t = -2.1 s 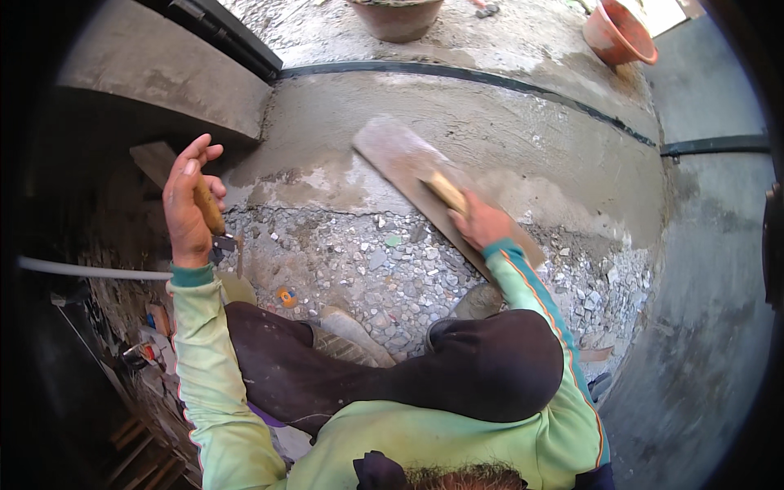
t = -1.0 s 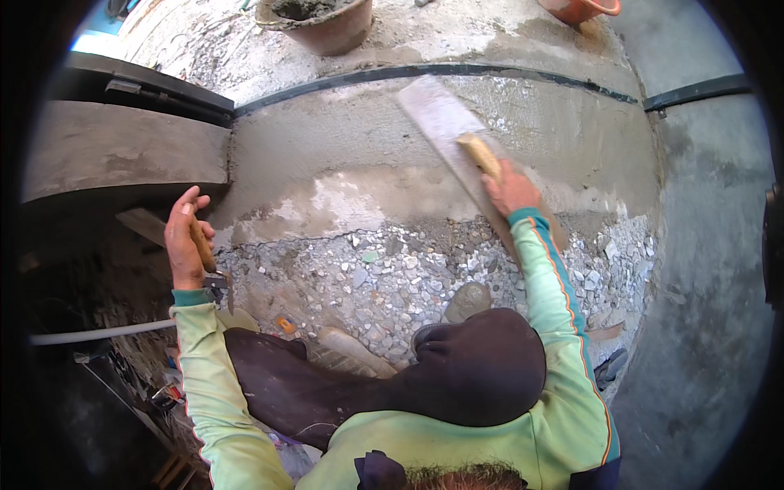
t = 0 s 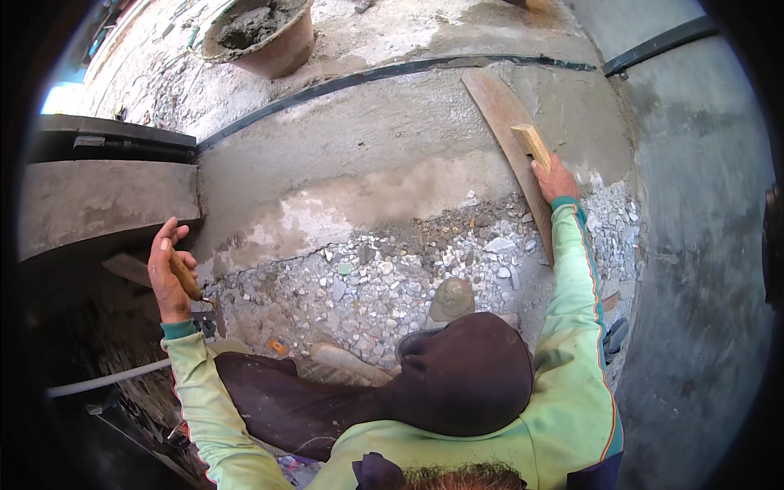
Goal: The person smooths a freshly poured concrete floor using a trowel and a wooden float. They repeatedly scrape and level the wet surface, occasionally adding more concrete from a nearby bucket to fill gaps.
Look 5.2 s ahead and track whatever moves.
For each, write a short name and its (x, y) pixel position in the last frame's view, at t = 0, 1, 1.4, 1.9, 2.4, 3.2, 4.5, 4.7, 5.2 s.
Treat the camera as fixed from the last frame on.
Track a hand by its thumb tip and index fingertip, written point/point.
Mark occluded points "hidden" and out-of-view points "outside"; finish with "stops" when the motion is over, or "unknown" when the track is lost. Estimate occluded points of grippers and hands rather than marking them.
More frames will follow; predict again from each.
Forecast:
long wooden float: (527, 153) (534, 173) (474, 170) (540, 165) (461, 170) (484, 171) (465, 174) (383, 183) (499, 189)
steel trowel with wooden handle: (198, 296) (203, 296) (207, 288) (203, 299) (207, 297) (187, 334) (176, 318) (164, 296) (182, 211)
left hand: (164, 239)/(174, 218) (171, 238)/(182, 217) (179, 226)/(190, 207) (171, 241)/(180, 218) (176, 239)/(186, 212) (130, 301)/(136, 263) (166, 310)/(157, 248) (177, 281)/(157, 233) (192, 198)/(182, 186)
right hand: (535, 165)/(550, 161) (540, 175)/(552, 177) (479, 179)/(494, 175) (542, 164)/(557, 167) (465, 180)/(481, 175) (488, 177)/(505, 173) (470, 181)/(488, 174) (391, 194)/(403, 175) (509, 206)/(528, 198)

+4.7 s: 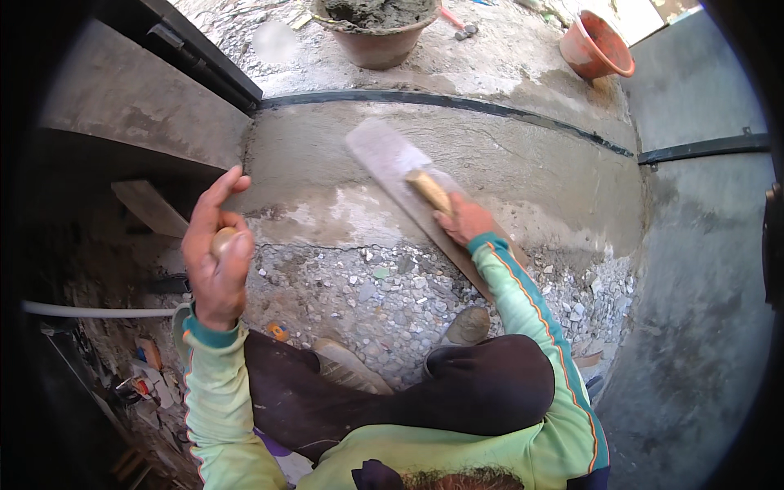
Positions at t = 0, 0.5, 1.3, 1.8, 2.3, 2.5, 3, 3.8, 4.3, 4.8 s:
long wooden float: (435, 202) (534, 237) (469, 246) (462, 232) (457, 239) (465, 243) (466, 244) (515, 241) (470, 211) (517, 275)
steel trowel with wooden handle: (224, 247) (246, 161) (273, 204) (275, 207) (278, 210) (276, 213) (273, 216) (271, 214) (268, 211) (262, 206)
left hand: (253, 235)/(236, 172) (268, 151)/(257, 133) (291, 214)/(278, 202) (287, 222)/(274, 207) (286, 226)/(271, 216) (284, 230)/(268, 219) (283, 234)/(268, 218) (281, 233)/(267, 218) (276, 232)/(262, 214) (271, 226)/(258, 211)
right hand: (441, 215)/(454, 201) (541, 254)/(555, 251) (473, 262)/(488, 260) (466, 243)/(483, 241) (462, 260)/(480, 259) (468, 266)/(485, 267) (474, 268)/(489, 266) (514, 263)/(529, 266) (457, 233)/(480, 227) (512, 312)/(522, 319)

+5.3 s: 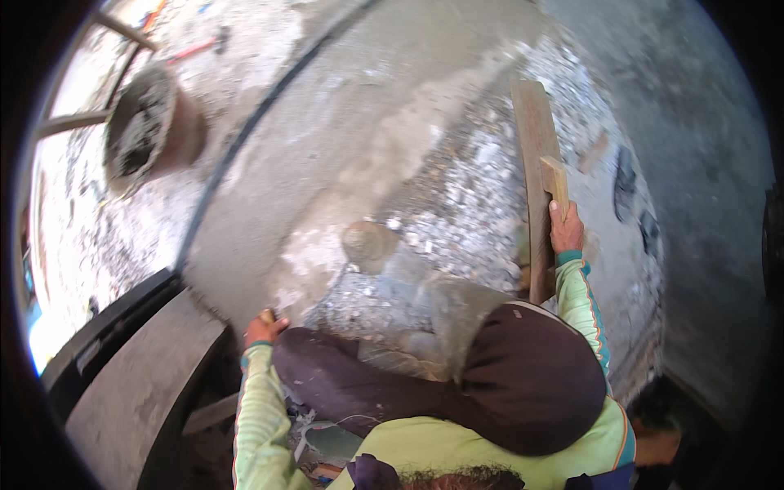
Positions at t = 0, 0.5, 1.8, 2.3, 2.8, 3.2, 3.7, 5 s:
long wooden float: (541, 186) (385, 160) (484, 134) (512, 119) (429, 110) (369, 154) (356, 161) (402, 136)
right hand: (546, 202)/(556, 205) (401, 177)/(403, 152) (488, 135)/(501, 131) (517, 106)/(526, 110) (438, 111)/(449, 98) (391, 163)/(393, 138) (384, 178)/(384, 153) (418, 148)/(425, 126)

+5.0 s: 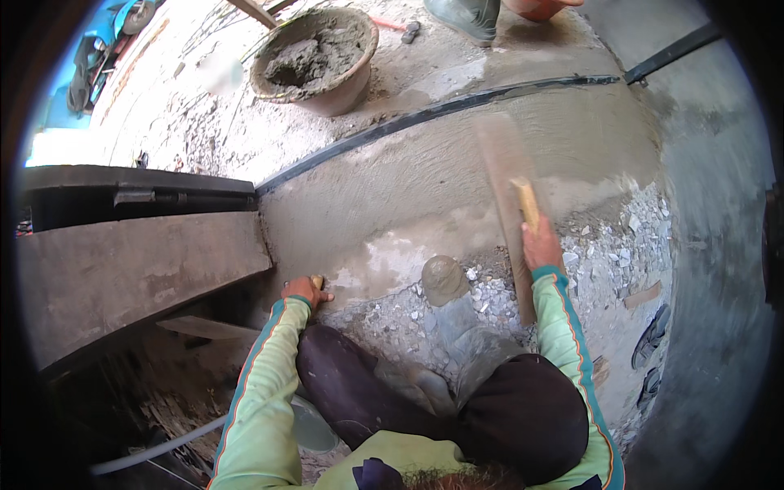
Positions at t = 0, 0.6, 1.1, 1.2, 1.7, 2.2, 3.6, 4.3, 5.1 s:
long wooden float: (517, 211) (497, 207) (444, 213) (435, 216) (459, 217) (494, 226) (494, 236) (515, 200) (475, 215)
right hand: (524, 227)/(538, 214) (509, 223)/(519, 209) (456, 230)/(462, 211) (447, 231)/(450, 208) (479, 239)/(486, 215) (507, 243)/(517, 223) (512, 256)/(521, 239) (525, 214)/(537, 208) (496, 232)/(504, 212)

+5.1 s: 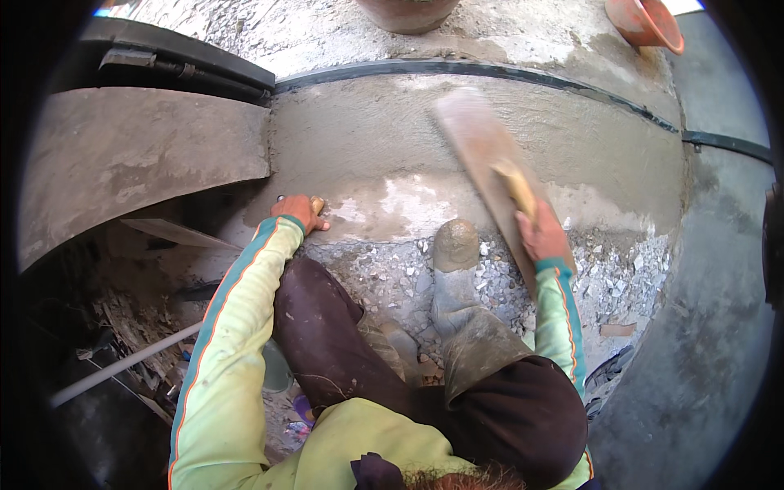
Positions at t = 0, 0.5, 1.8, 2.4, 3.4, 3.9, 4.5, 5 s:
long wooden float: (505, 190) (550, 199) (470, 188) (609, 275) (607, 216) (662, 201) (665, 215) (663, 222)
steel trowel with wooden handle: (315, 206) (314, 209) (314, 206) (315, 207) (302, 207) (257, 262) (308, 233) (302, 230)
left hand: (326, 227)/(305, 214) (327, 229)/(305, 215) (326, 226)/(306, 209) (327, 228)/(305, 210) (317, 228)/(295, 208) (275, 275)/(256, 265) (323, 238)/(306, 226) (313, 233)/(300, 225)
right hand: (520, 215)/(534, 198) (555, 224)/(569, 214) (488, 212)/(496, 183) (613, 285)/(618, 284) (614, 233)/(624, 228) (665, 214)/(670, 214) (663, 247)/(669, 243) (663, 239)/(668, 235)

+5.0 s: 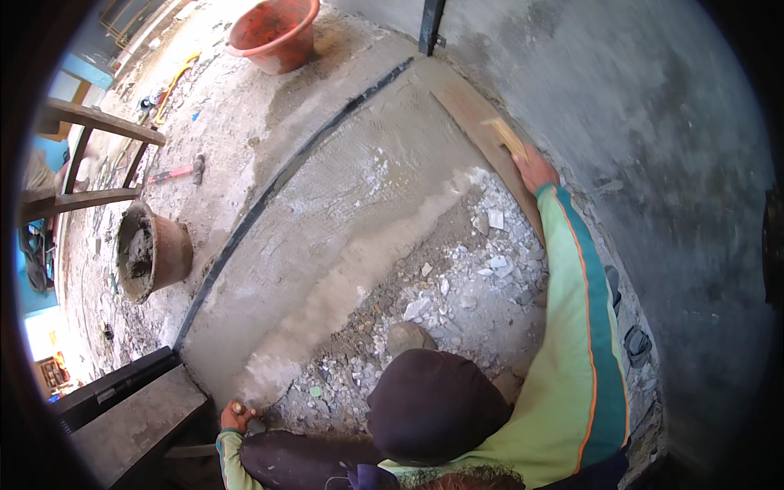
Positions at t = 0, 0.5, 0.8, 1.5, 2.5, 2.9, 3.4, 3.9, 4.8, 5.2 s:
long wooden float: (502, 145) (541, 256) (505, 246) (463, 214) (396, 208) (421, 178) (421, 196) (426, 205) (423, 184) (423, 189)
steel trowel with wooden handle: (244, 414) (242, 414) (233, 397) (237, 412) (240, 428) (248, 410) (299, 380) (312, 376) (312, 364) (312, 366)
left hand: (251, 412)/(241, 412) (252, 410)/(240, 410) (246, 397)/(235, 396) (249, 411)/(239, 412) (249, 425)/(242, 426) (258, 406)/(250, 404) (312, 367)/(288, 354) (324, 350)/(302, 351) stops
right hand: (517, 159)/(525, 144) (552, 262)/(553, 264) (519, 233)/(508, 235) (467, 213)/(482, 195) (393, 206)/(410, 181) (414, 173)/(434, 150) (418, 193)/(433, 164) (430, 204)/(440, 175) (417, 173)/(438, 150) (416, 179)/(438, 156)

